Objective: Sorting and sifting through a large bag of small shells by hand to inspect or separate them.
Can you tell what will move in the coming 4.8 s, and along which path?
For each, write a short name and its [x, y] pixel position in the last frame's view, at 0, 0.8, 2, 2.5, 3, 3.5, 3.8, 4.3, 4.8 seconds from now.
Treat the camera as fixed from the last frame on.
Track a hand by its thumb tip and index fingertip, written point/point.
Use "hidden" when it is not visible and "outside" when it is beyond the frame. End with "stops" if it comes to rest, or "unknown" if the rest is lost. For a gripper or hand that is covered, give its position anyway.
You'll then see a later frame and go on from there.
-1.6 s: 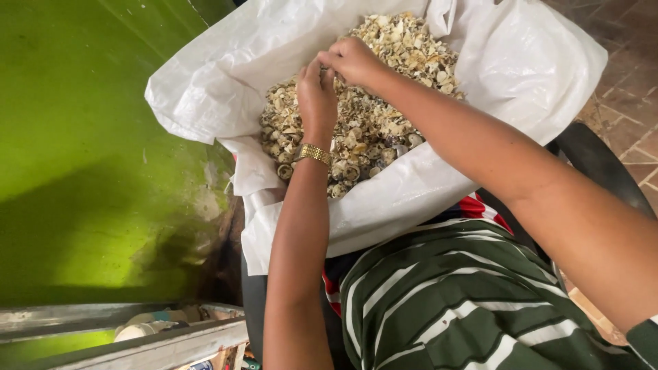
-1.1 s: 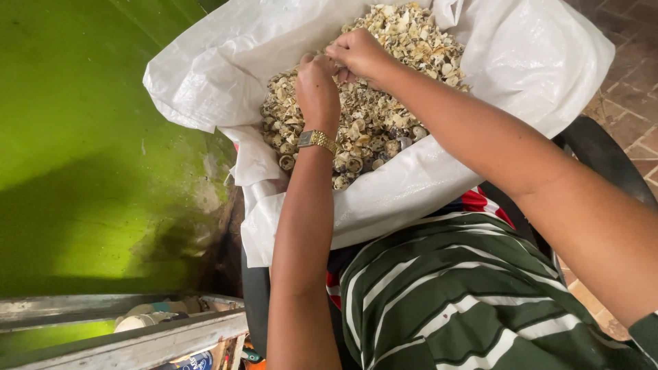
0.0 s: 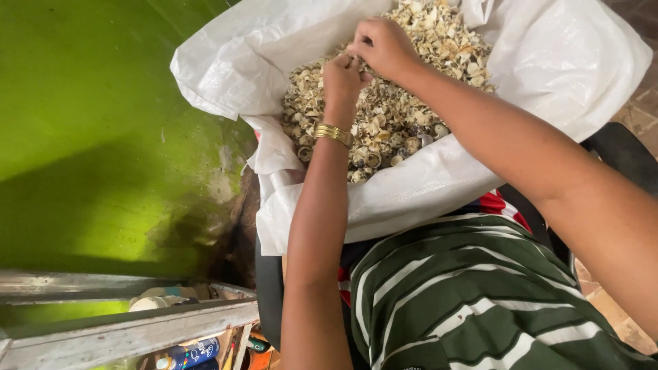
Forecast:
small speckled shell: [355, 58] [349, 53] [348, 54] [321, 49] [332, 54] hidden hidden hidden hidden
left hand: [358, 60]/[366, 68] [349, 50]/[358, 65] [350, 56]/[360, 61] [322, 52]/[334, 70] [337, 58]/[336, 60] [314, 52]/[313, 57] [304, 66]/[310, 64] [314, 49]/[312, 73] [305, 107]/[308, 101]
right hand: [352, 46]/[364, 54] [349, 47]/[365, 54] [354, 54]/[361, 63] [352, 87]/[352, 80] [358, 63]/[363, 74] [347, 88]/[353, 93] [336, 130]/[342, 126] [350, 83]/[333, 80] [360, 102]/[356, 98]

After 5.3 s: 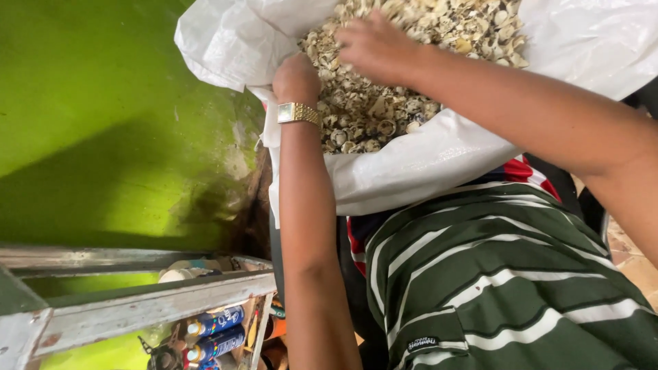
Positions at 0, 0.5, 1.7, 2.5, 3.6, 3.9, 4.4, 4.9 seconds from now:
small speckled shell: hidden [342, 43] [359, 22] hidden hidden hidden hidden hidden
left hand: [307, 73]/[308, 75] [340, 52]/[339, 63] [357, 28]/[357, 37] [345, 2]/[364, 35] [348, 1]/[354, 40] [339, 1]/[350, 37] [345, 11]/[354, 24] [352, 9]/[361, 26]
right hand: [353, 71]/[350, 71] [352, 42]/[352, 49] [359, 11]/[361, 23] [349, 1]/[359, 13] outside/[370, 25] [343, 11]/[357, 19] [352, 6]/[370, 25] [352, 9]/[362, 25]

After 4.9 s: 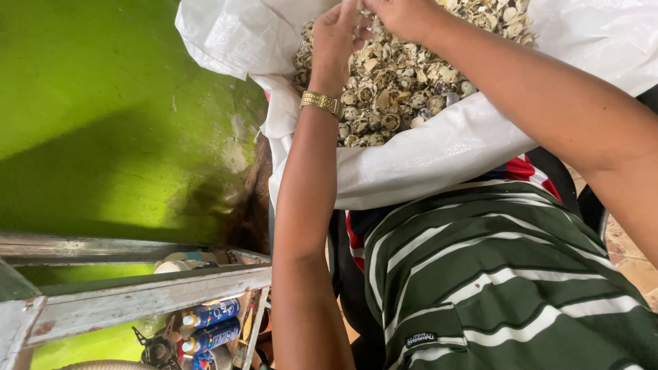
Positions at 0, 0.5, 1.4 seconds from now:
left hand: outside/[368, 17] [326, 26]/[322, 12] [375, 2]/outside
right hand: outside/[369, 16] [359, 112]/[353, 98] outside

